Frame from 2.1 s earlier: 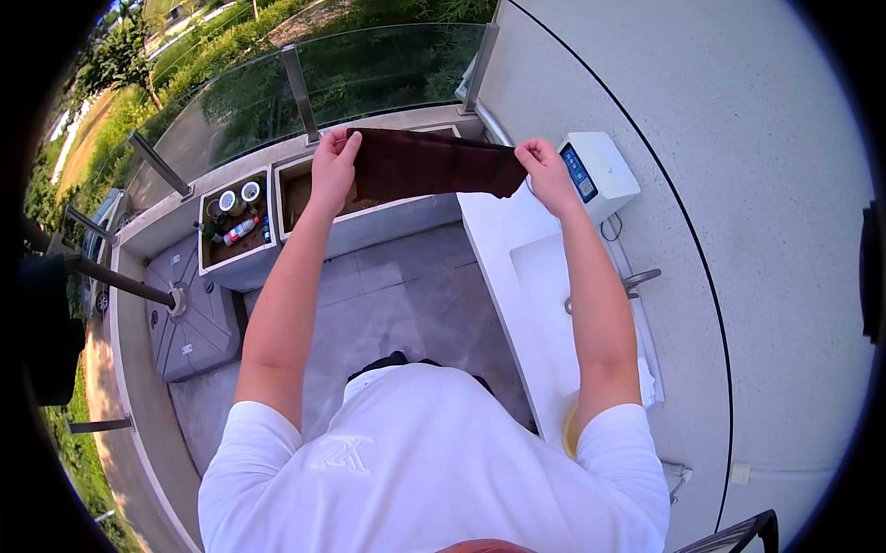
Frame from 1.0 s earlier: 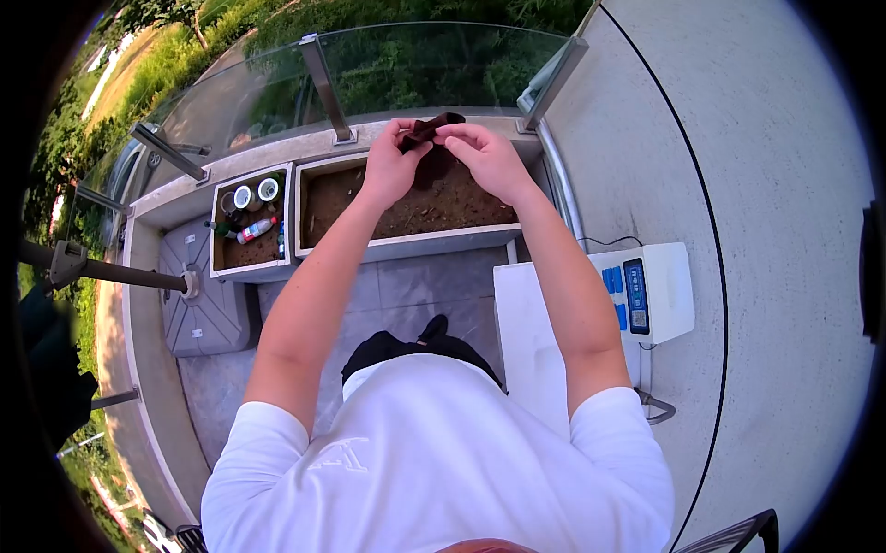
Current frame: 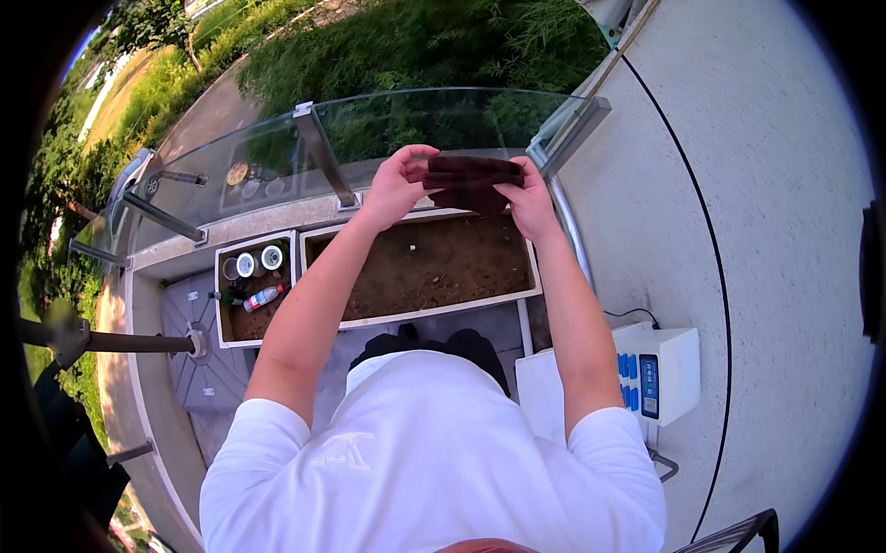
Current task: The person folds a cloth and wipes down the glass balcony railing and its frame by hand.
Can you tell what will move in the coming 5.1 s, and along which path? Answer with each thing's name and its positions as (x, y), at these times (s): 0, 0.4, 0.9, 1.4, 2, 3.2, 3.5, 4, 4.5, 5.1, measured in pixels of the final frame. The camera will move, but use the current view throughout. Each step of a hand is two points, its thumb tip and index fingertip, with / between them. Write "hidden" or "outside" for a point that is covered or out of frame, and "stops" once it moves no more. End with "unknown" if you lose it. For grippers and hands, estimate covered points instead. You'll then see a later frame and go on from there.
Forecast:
dark brown cloth: (472, 181) (478, 167) (502, 146) (514, 142) (507, 139) (508, 155) (524, 178) (568, 155) (577, 145) (595, 117)
right hand: (496, 185)/(504, 166) (500, 160)/(497, 136) (519, 139)/(516, 117) (531, 136)/(529, 114) (525, 133)/(523, 111) (519, 151)/(518, 133) (533, 175)/(535, 159) (580, 162)/(582, 155) (589, 147)/(590, 147) (604, 118)/(610, 119)

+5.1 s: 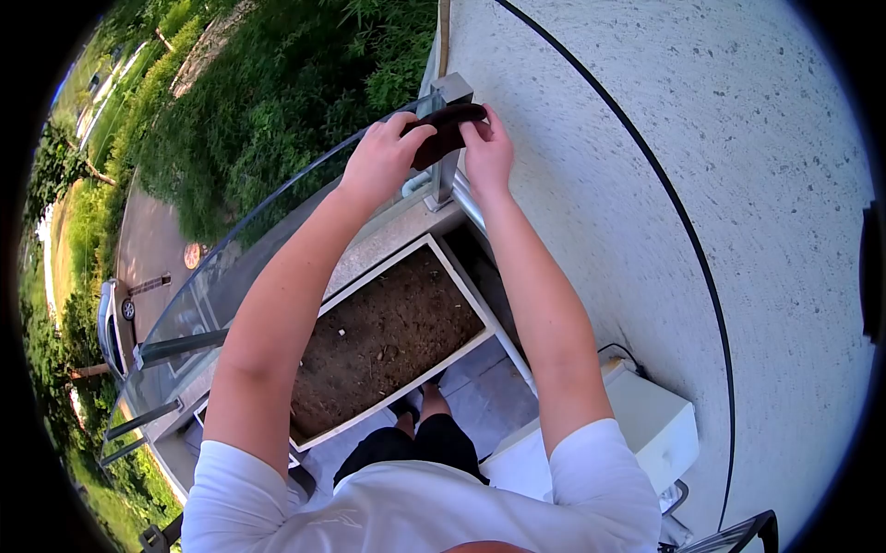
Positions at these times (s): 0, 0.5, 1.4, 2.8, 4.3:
dark brown cloth: (443, 133) (444, 105) (442, 130) (442, 124) (454, 118)
left hand: (412, 153)/(430, 127) (412, 120)/(419, 100) (411, 147)/(425, 129) (398, 154)/(414, 133) (424, 136)/(432, 127)
right hand: (464, 122)/(481, 106) (429, 124)/(465, 91) (439, 140)/(473, 111) (434, 132)/(464, 104) (435, 124)/(473, 100)

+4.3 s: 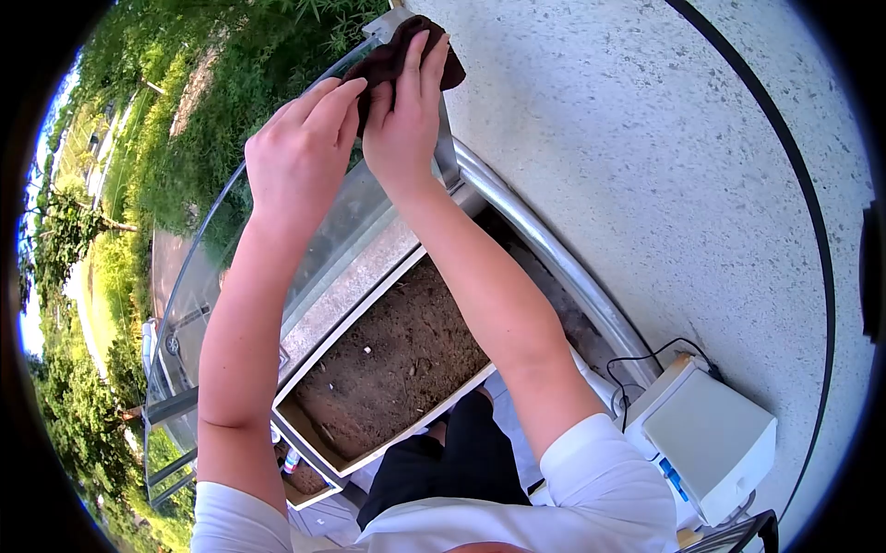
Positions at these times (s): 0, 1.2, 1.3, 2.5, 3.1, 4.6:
dark brown cloth: (399, 64) (439, 169) (439, 169) (425, 189) (420, 199) (333, 115)
left hand: (351, 102)/(360, 84) (418, 187)/(409, 190) (422, 185)/(413, 188) (409, 206)/(407, 204) (409, 219)/(405, 218) (299, 181)/(282, 192)
right hand: (381, 83)/(424, 32) (433, 177)/(454, 152) (435, 179)/(456, 154) (415, 193)/(428, 178) (417, 203)/(426, 187) (317, 128)/(370, 85)

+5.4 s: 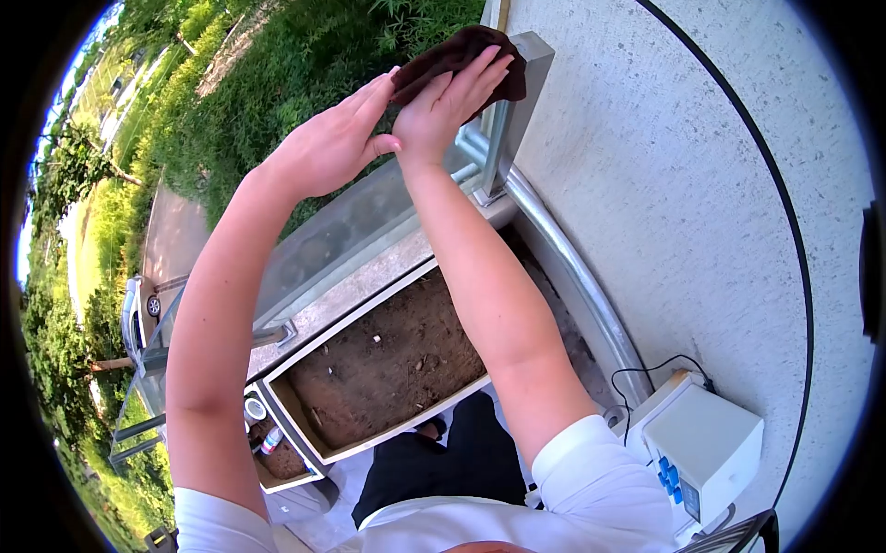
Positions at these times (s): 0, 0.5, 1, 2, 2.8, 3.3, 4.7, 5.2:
dark brown cloth: (455, 61) (460, 75) (453, 114) (473, 96) (469, 135) (470, 104) (470, 147) (469, 164)
left hand: (401, 143)/(403, 73) (399, 174)/(405, 89) (402, 183)/(417, 86) (405, 181)/(416, 85) (405, 183)/(420, 84) (398, 187)/(414, 84) (395, 195)/(420, 84) (399, 197)/(423, 86)
right hand: (443, 71)/(496, 46) (440, 85)/(495, 62) (426, 120)/(477, 97) (455, 83)/(508, 78) (451, 129)/(493, 120) (450, 80)/(501, 74) (450, 137)/(492, 127) (453, 155)/(488, 146)

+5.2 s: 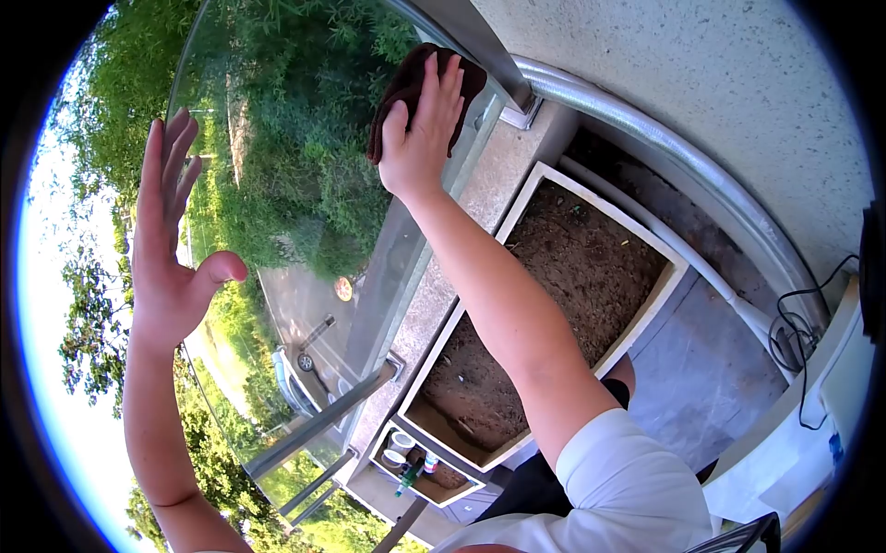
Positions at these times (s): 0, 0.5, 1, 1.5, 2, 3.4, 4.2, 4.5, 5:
dark brown cloth: (424, 100) (446, 109) (448, 108) (457, 114) (479, 124) (452, 169) (397, 170) (368, 169) (330, 166)
left hand: (252, 283)/(162, 117) (247, 272)/(161, 117) (271, 120)/outside (272, 115)/outside unknown
right hand: (391, 105)/(431, 56) (416, 116)/(452, 73) (417, 118)/(451, 74) (427, 124)/(456, 83) (459, 128)/(485, 96) (434, 176)/(460, 142) (367, 183)/(402, 132) (334, 186)/(372, 125) (289, 187)/(330, 115)

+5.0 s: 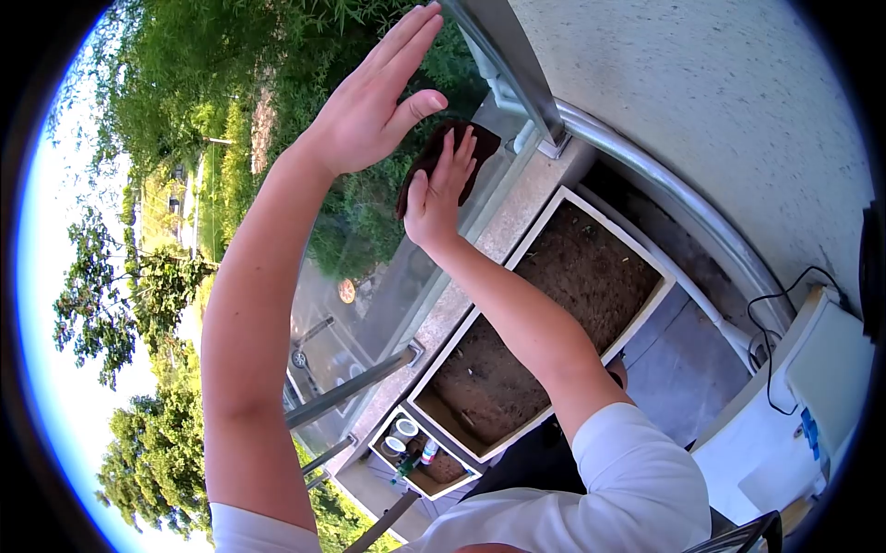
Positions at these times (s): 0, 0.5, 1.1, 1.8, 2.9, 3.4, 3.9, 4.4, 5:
dark brown cloth: (447, 163) (427, 157) (422, 152) (404, 153) (412, 195) (410, 180) (409, 181) (412, 183) (411, 168)
left hand: (455, 106)/(445, 15) (449, 102)/(438, 16) (369, 181)/(356, 90) (383, 210)/(355, 94) (388, 170)/(356, 91) (387, 175)/(354, 99) (379, 168)/(353, 100) (378, 169)/(352, 103) (378, 178)/(353, 99)
right hand: (415, 171)/(451, 130) (382, 162)/(425, 111) (382, 163)/(425, 113) (344, 162)/(393, 107) (372, 170)/(420, 123) (372, 177)/(419, 127) (371, 173)/(416, 124) (369, 178)/(412, 127) (377, 176)/(417, 126)

